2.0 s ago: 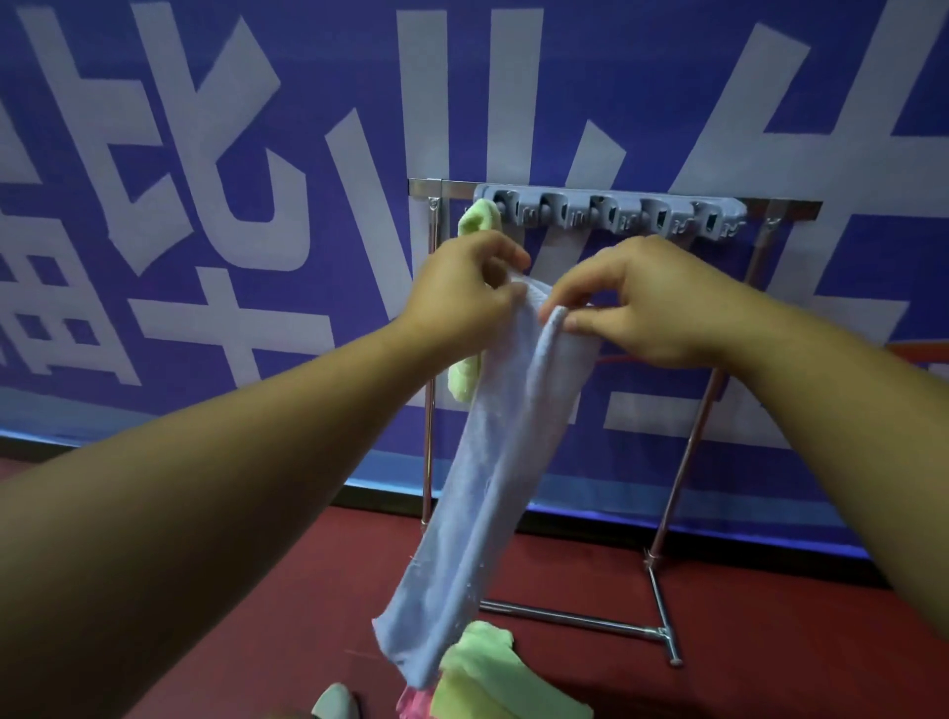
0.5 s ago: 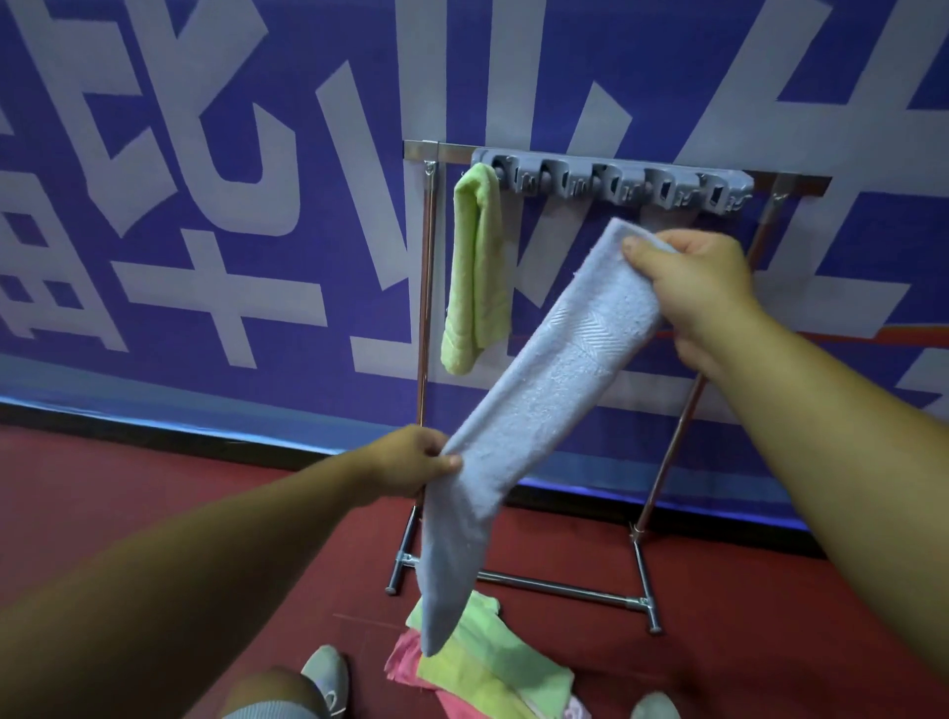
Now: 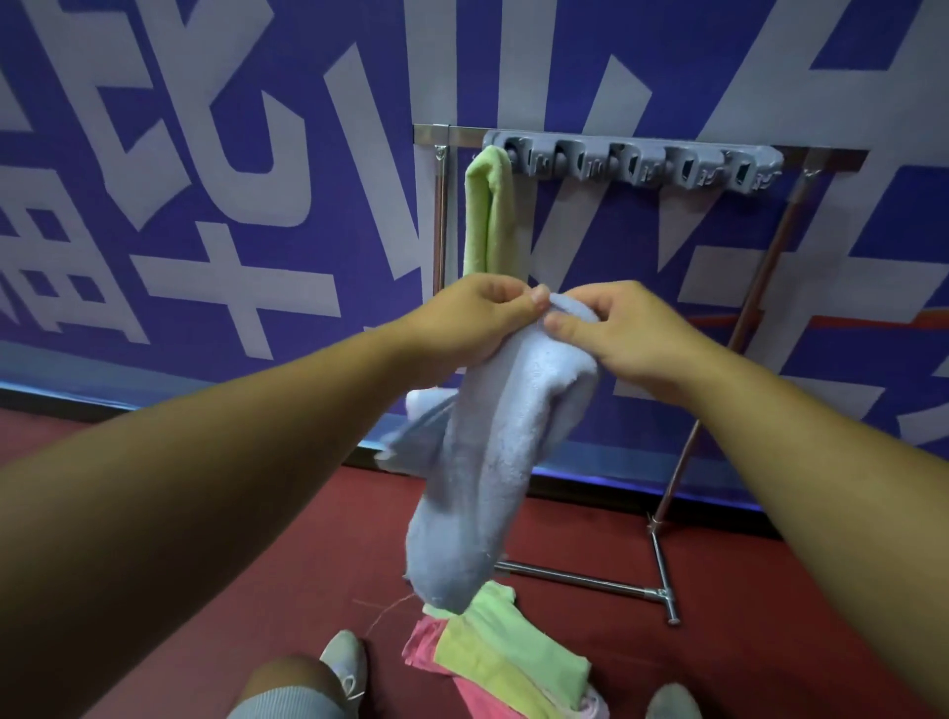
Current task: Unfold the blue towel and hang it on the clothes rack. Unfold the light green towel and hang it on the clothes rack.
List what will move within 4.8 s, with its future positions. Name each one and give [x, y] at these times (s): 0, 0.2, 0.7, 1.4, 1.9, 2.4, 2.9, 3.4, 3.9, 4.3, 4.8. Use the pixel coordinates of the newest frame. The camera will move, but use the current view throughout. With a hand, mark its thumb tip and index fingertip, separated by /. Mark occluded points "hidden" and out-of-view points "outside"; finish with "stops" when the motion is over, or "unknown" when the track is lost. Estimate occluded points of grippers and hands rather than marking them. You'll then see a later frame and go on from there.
light blue towel: [512, 408] [542, 412] [552, 349] [560, 226] [524, 251] [544, 271] [521, 288] [507, 362] stops
left hand: [547, 291]/[549, 324] [546, 355]/[553, 376] [576, 265]/[576, 290] [556, 140]/[548, 170] [543, 126]/[536, 135] [524, 148]/[546, 156] [520, 195]/[550, 144] [518, 293]/[530, 280] [512, 523]/[516, 496] [501, 595]/[504, 576] [515, 636]/[516, 631]
right hand: [543, 317]/[536, 320] [565, 283]/[562, 307] [588, 298]/[574, 304] [581, 144]/[594, 181] [563, 129]/[585, 151] [563, 152]/[569, 151] [553, 177]/[555, 166] [570, 294]/[564, 292] [559, 531]/[549, 519] [584, 627]/[577, 624] [584, 658]/[577, 657]

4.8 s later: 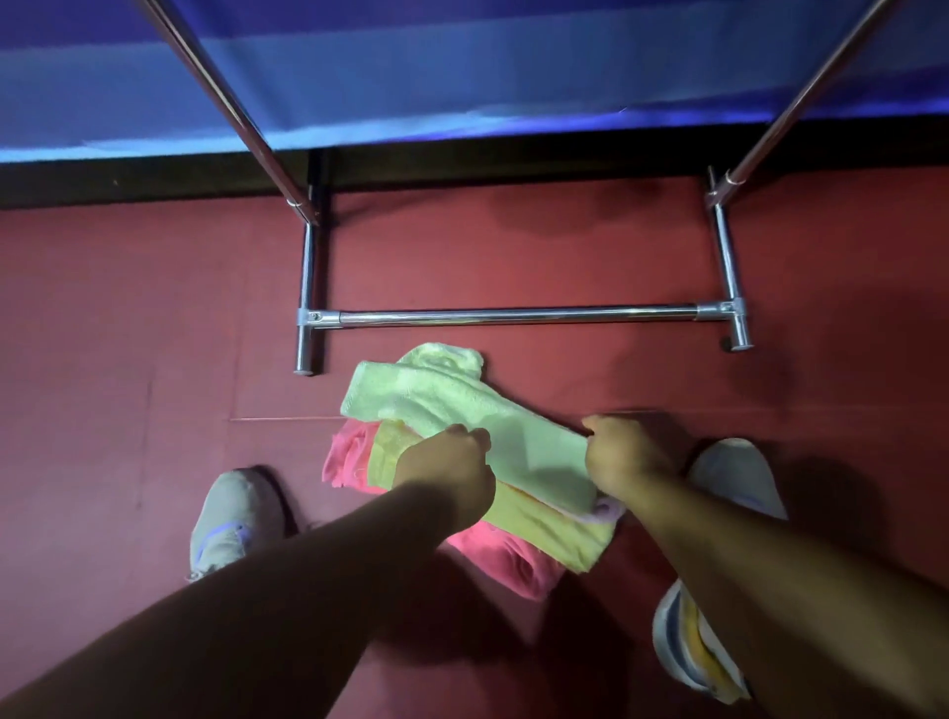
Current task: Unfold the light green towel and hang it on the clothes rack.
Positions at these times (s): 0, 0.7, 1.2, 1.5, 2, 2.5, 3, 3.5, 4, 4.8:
light green towel: [482, 422] [472, 422] [380, 434] outside hidden hidden hidden hidden hidden hidden
left hand: [482, 459]/[485, 439] [470, 457]/[474, 441] [412, 407]/[387, 318] [419, 538]/[443, 535] [377, 432]/[415, 445] [394, 534]/[214, 118] outside/[153, 104] [5, 288]/outside [151, 278]/[66, 209] [252, 312]/[205, 304]
right hand: [601, 444]/[588, 436] [576, 433]/[565, 424] [459, 372]/[453, 373] unknown

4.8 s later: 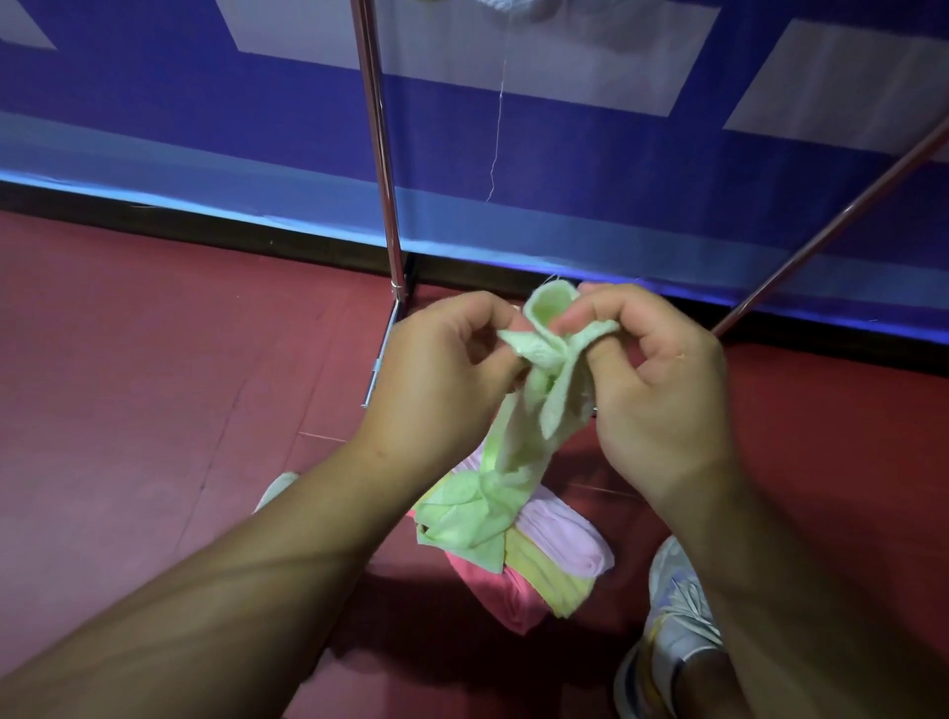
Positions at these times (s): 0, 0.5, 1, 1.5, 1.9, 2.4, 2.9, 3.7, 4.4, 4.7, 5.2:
light green towel: [516, 437] [532, 430] [537, 426] [507, 433] [507, 434] [508, 424] [511, 421] [506, 419] [501, 412] [501, 432] hidden
left hand: [527, 346]/[535, 340] [533, 342]/[527, 315] [553, 359]/[545, 368] [499, 364]/[530, 361] [491, 362]/[529, 361] [468, 355]/[488, 356] [445, 343]/[494, 348] [486, 330]/[522, 318] [528, 324]/[539, 314] [512, 304]/[527, 297] unknown
right hand: [592, 334]/[557, 327] [601, 295]/[589, 302] [625, 275]/[609, 286] [592, 401]/[588, 410] [610, 388]/[610, 362] [625, 330]/[633, 334] [625, 333]/[663, 331] [554, 360]/[536, 349] [574, 348]/[551, 318] [594, 314]/[585, 309] unknown

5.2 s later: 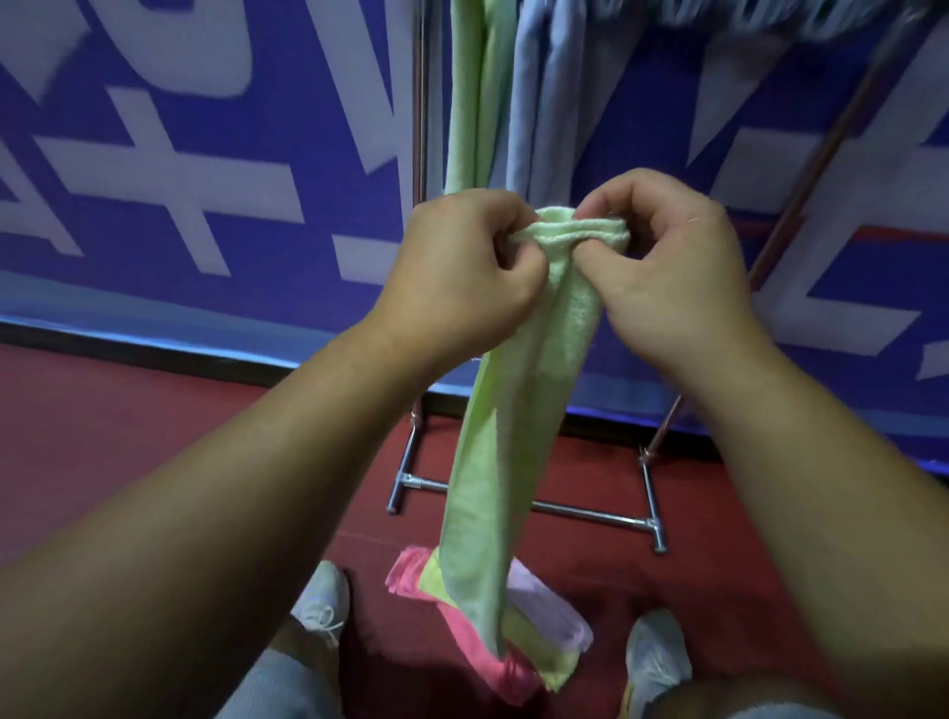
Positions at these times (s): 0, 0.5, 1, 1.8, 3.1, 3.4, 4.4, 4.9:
light green towel: [512, 415] [546, 404] [568, 367] [565, 355] [543, 319] [589, 277] [632, 217] [609, 135]
left hand: [522, 240]/[534, 252] [645, 64]/[637, 95] outside outside [576, 235]/[595, 262] [562, 211]/[591, 236] [652, 36]/[638, 72] outside
right hand: [585, 245]/[572, 225] [692, 54]/[725, 56] outside outside [720, 200]/[706, 170] [820, 170]/[757, 118] [667, 40]/[659, 74] outside

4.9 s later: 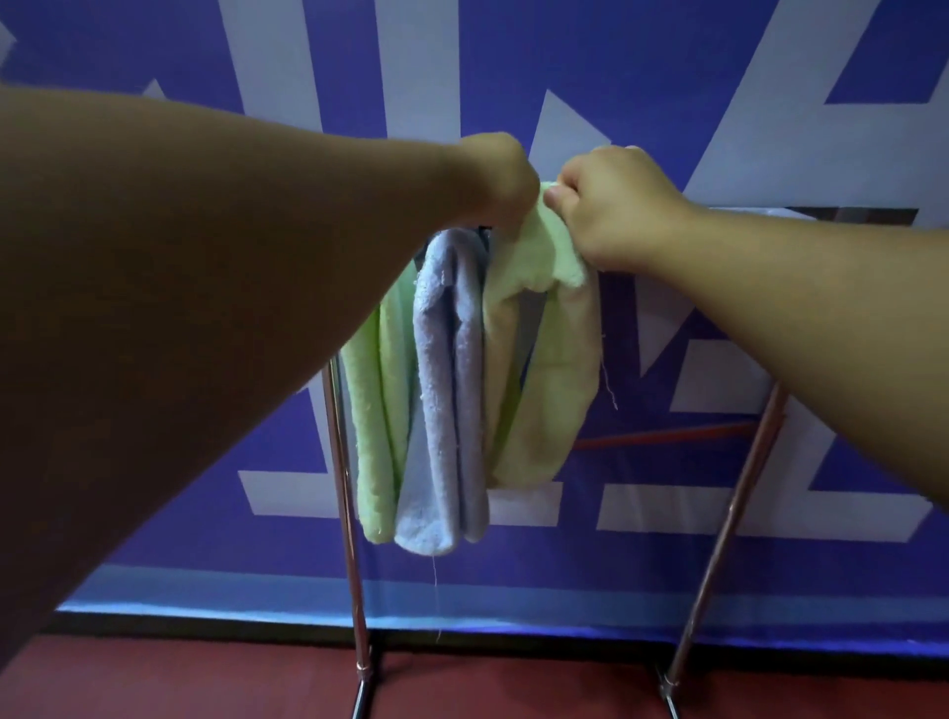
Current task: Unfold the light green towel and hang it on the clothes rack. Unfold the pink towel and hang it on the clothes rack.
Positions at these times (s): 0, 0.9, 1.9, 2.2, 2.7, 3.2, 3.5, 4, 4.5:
light green towel: [549, 334] [511, 591] stops
left hand: [520, 192]/[518, 208] [476, 300]/[503, 285] outside outside outside outside outside outside outside
right hand: [549, 180]/[577, 220] [584, 294]/[550, 298] outside outside outside outside outside outside outside

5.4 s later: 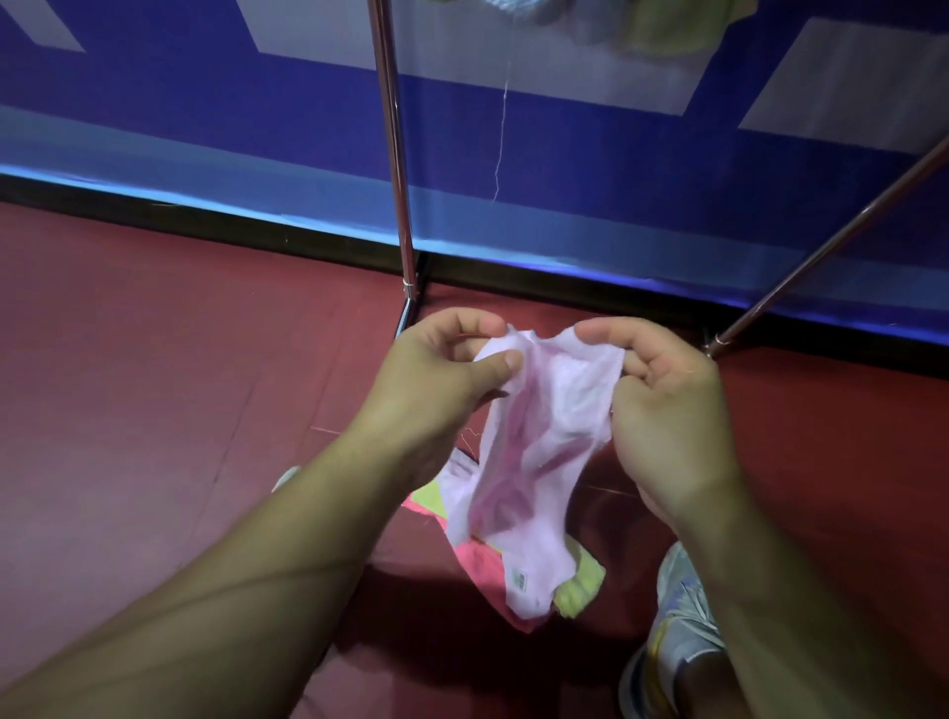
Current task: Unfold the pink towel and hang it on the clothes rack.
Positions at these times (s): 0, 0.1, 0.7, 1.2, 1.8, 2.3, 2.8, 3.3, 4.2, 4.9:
pale pink towel: [531, 452] [526, 456] [512, 447] [521, 469] [501, 465] [498, 540] hidden hidden hidden hidden
left hand: [517, 366]/[507, 337] [538, 366]/[523, 332] [532, 342]/[518, 317] [553, 362]/[563, 339] [507, 353]/[521, 366] [408, 356]/[452, 377] unknown
right hand: [615, 397]/[572, 344] [588, 378]/[554, 348] [556, 363]/[573, 352] [542, 355]/[551, 362] [549, 438]/[561, 439] [612, 513]/[700, 524] unknown

